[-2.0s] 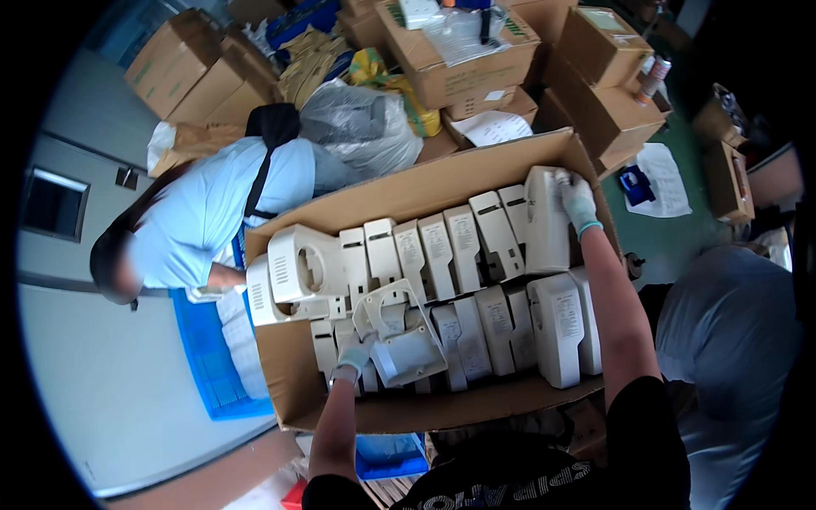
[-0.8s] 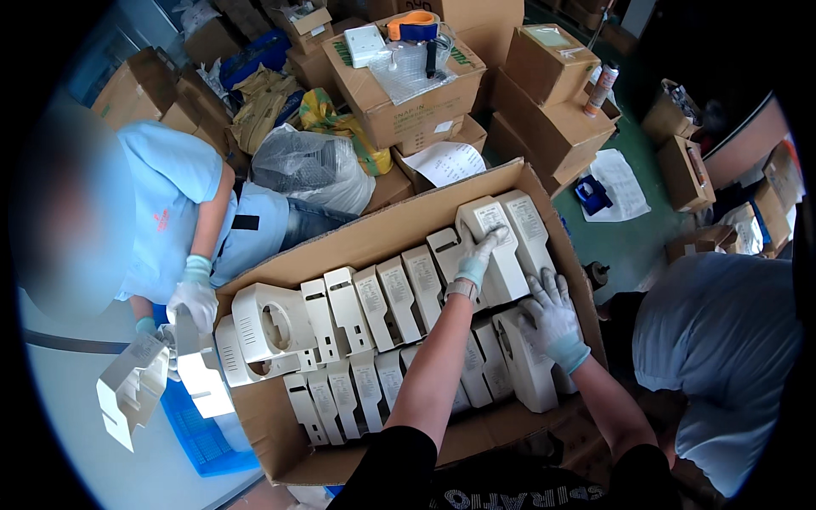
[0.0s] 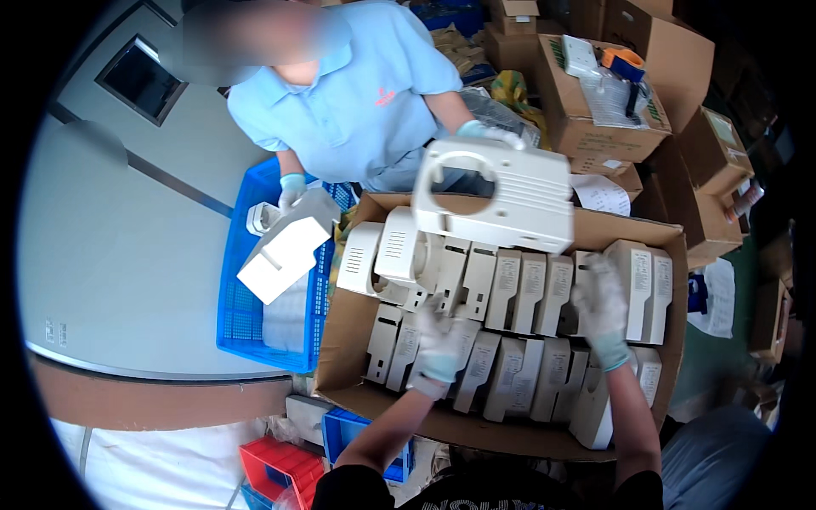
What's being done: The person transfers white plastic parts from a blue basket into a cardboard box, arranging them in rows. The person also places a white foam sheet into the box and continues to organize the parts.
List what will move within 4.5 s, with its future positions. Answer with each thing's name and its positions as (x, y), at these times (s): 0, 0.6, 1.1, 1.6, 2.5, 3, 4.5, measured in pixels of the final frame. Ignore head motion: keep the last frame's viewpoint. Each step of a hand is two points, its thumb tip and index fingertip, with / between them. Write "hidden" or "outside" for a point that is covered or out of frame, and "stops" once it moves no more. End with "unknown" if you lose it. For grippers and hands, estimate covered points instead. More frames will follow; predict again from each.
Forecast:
white plastic housing: (408, 249) (454, 258) (579, 296) (607, 281) (613, 288) stops
white plastic housing: (366, 260) (387, 258) (400, 263) (545, 294) (584, 287) stops
white plastic housing: (288, 249) (288, 249) (288, 249) (288, 249) (288, 249) (288, 249) (528, 263)
left hand: (465, 314)/(443, 300) (413, 293)/(372, 254) (365, 257)/(366, 231) (551, 258)/(546, 253) (533, 354)/(545, 336) (448, 308)/(446, 290) (514, 282)/(499, 276)
right hand: (570, 297)/(587, 262) (439, 302)/(439, 286) (529, 283)/(537, 281) (574, 243)/(580, 243) (457, 400)/(471, 313) (594, 292)/(632, 257) (541, 348)/(539, 326)

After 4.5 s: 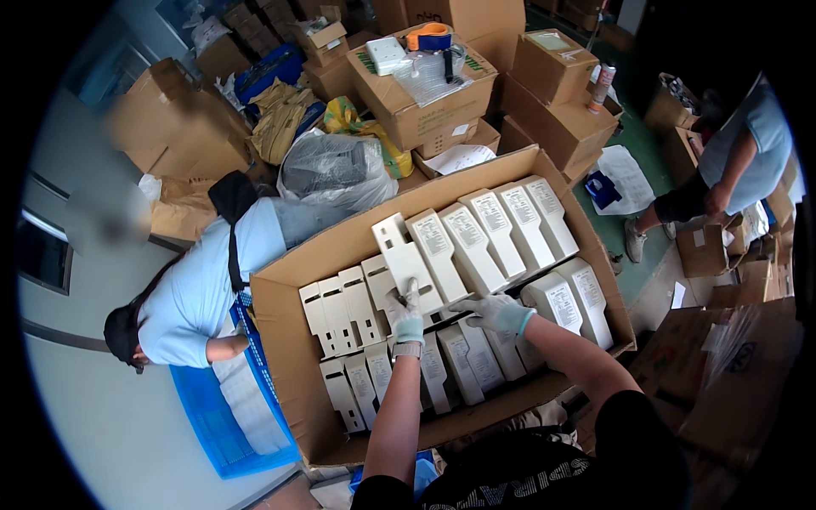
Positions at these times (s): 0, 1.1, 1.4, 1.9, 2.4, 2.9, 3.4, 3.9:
white plastic housing: hidden hidden hidden (267, 300) (362, 343) (421, 373) (529, 335) (526, 329)
white plastic housing: hidden hidden hidden (242, 321) (318, 371) (335, 368) (364, 333) (348, 309)
left hand: (413, 285)/(400, 287) (387, 321)/(360, 319) (242, 409)/(227, 410) (237, 350)/(249, 324) (336, 376)/(346, 365) (301, 376)/(322, 364) (320, 349)/(334, 350) (387, 299)/(369, 302)
right hand: (469, 324)/(457, 307) (510, 446)/(479, 423) (442, 484)/(399, 457) (274, 334)/(292, 289) (393, 373)/(379, 375) (421, 353)/(418, 370) (524, 336)/(521, 334) (520, 363)/(515, 337)

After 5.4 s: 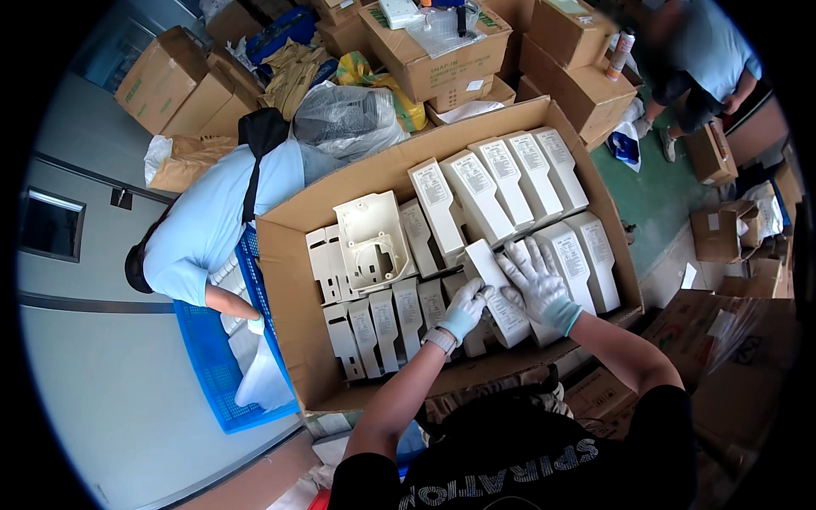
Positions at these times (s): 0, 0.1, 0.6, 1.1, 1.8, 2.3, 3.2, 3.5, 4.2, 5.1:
white plastic housing: (374, 240) (374, 240) (371, 237) (400, 227) (422, 213) (432, 212) (382, 238) (380, 244) (242, 300) (242, 300)
white plastic housing: hidden hidden hidden hidden (208, 336) (208, 336) (282, 334) (380, 338) (474, 325) hidden
left hand: (491, 288)/(486, 288) (488, 288)/(485, 284) (382, 270)/(363, 264) (392, 227)/(390, 225) (428, 228)/(415, 211) (329, 335)/(313, 304) (278, 355)/(303, 330) (351, 347)/(383, 330) (457, 324)/(448, 305) (309, 314)/(317, 303)
right hand: (508, 286)/(505, 250) (503, 282)/(504, 243) (486, 311)/(483, 272) (435, 344)/(451, 318) (421, 340)/(431, 315) (448, 268)/(446, 243) (414, 234)/(443, 234) (423, 239)/(452, 238) (453, 288)/(441, 254) (397, 280)/(407, 236)

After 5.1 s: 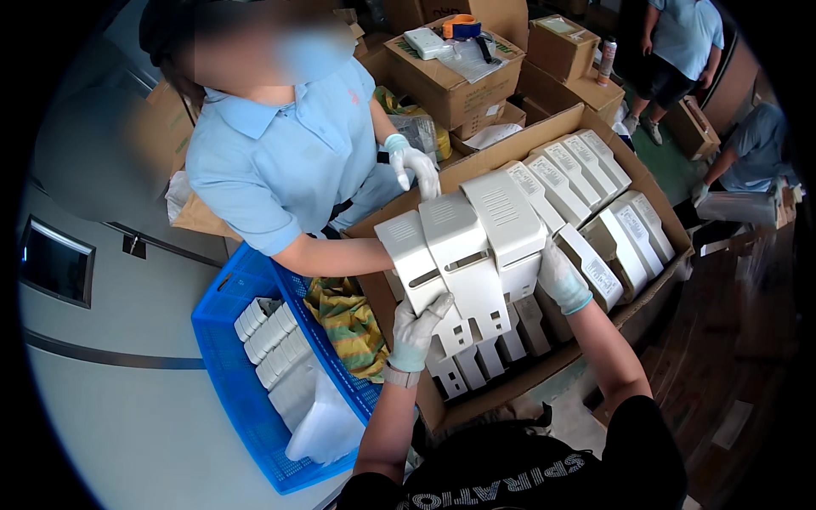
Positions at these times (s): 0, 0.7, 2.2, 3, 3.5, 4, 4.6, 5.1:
white plastic housing: (463, 239) (463, 239) (463, 239) (463, 239) (456, 235) (462, 224) (471, 222) (489, 217)
white plastic housing: (507, 229) (533, 286) (553, 302) stops
white plastic housing: (462, 261) (486, 289) (521, 310) stops
white plastic housing: (418, 274) (458, 322) (499, 329) (504, 336) (505, 346) (506, 333) stops
left hand: (445, 302)/(447, 291) (485, 354)/(488, 340) (514, 353)/(522, 347) (497, 302)/(477, 292) (505, 317)/(490, 308) (449, 242)/(441, 241) (458, 243)/(443, 237) (362, 358)/(336, 340)
right hand: (527, 249)/(526, 212) (565, 314)/(548, 307) (553, 277)/(562, 254) (581, 267)/(595, 246) (439, 278)/(453, 269) (480, 238)/(482, 242) (503, 200)/(504, 171) (495, 218)/(501, 185)

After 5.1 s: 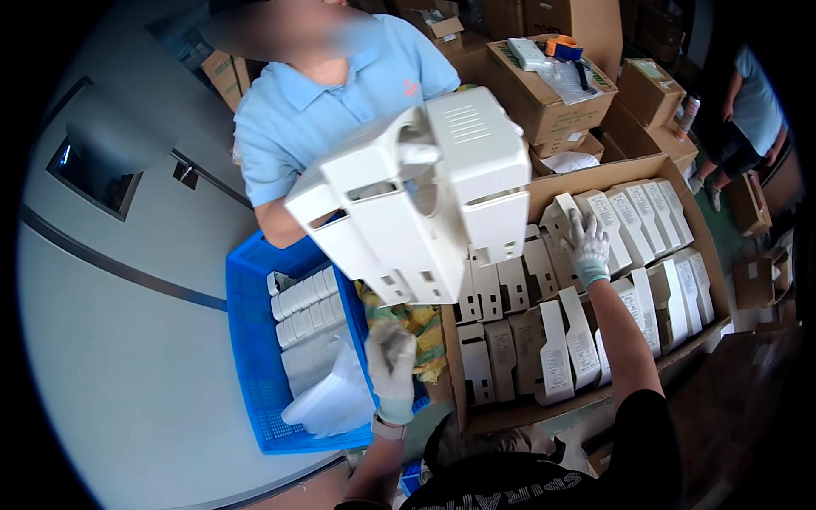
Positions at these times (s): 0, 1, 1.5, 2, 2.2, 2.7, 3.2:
white plastic housing: (485, 166) (564, 234) (542, 234) (552, 238) (548, 226) (554, 234) (554, 234)
white plastic housing: (402, 204) (510, 253) (520, 261) (521, 264) (503, 266) (494, 263) (497, 248)
white plastic housing: (344, 232) (450, 258) (486, 267) (498, 263) (493, 272) (489, 273) (488, 279)
left hand: (415, 342)/(390, 318) (490, 311)/(495, 287) (481, 294)/(489, 277) (489, 219)/(502, 233) (492, 262)/(490, 270) (486, 284)/(492, 282) (469, 273)/(465, 264)
right hand: (564, 239)/(577, 208) (569, 298)/(549, 272) (545, 266)/(532, 252) (546, 239)/(558, 222) (524, 231)/(527, 218) (483, 233)/(497, 228) (512, 271)/(518, 239)

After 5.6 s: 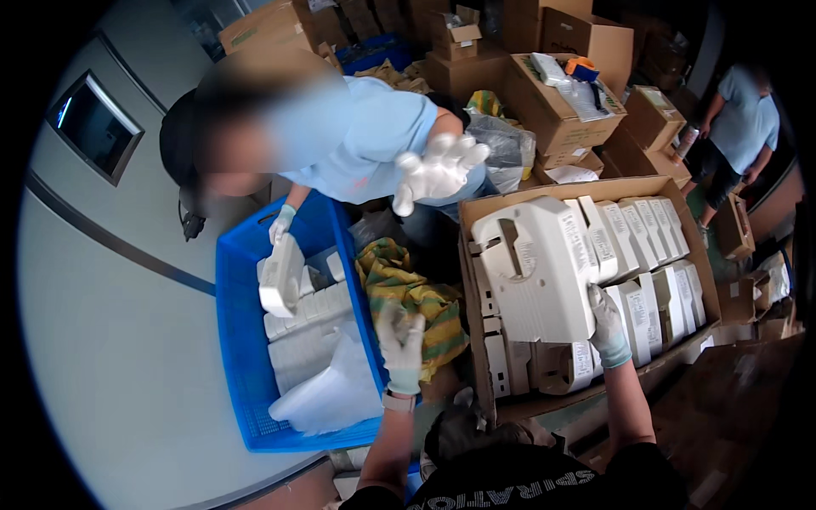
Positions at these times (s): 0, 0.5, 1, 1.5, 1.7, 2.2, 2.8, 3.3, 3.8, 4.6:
white plastic housing: (535, 269) (508, 256) (512, 251) (515, 246) (517, 253) (507, 246) (522, 258) hidden hidden hidden
white plastic housing: (281, 274) (367, 231) (494, 278) (514, 287) (514, 296) (491, 259) (500, 247) hidden hidden hidden
white foam sheet: (329, 389) (329, 389) (329, 389) (329, 389) (329, 389) (329, 389) (329, 389) (320, 384) (258, 415) (218, 458)
white foam sheet: hidden hidden hidden hidden hidden hidden hidden (290, 360) (339, 366) (332, 364)
left hand: (422, 322)/(391, 301) (352, 235)/(355, 233) (454, 287)/(442, 246) (447, 303)/(463, 232) (464, 287)/(494, 227) (512, 270)/(507, 240) (501, 254)/(498, 238) (351, 394)/(315, 372) (264, 450)/(265, 449) (240, 490)/(233, 485)
right hand: (579, 314)/(586, 287) (500, 274)/(516, 266) (490, 279)/(503, 260) (494, 274)/(522, 258) (498, 271)/(523, 257) (502, 265)/(514, 255) (514, 329)/(509, 316) (483, 318)/(481, 306) (371, 340)/(375, 318) (389, 371)/(395, 354)

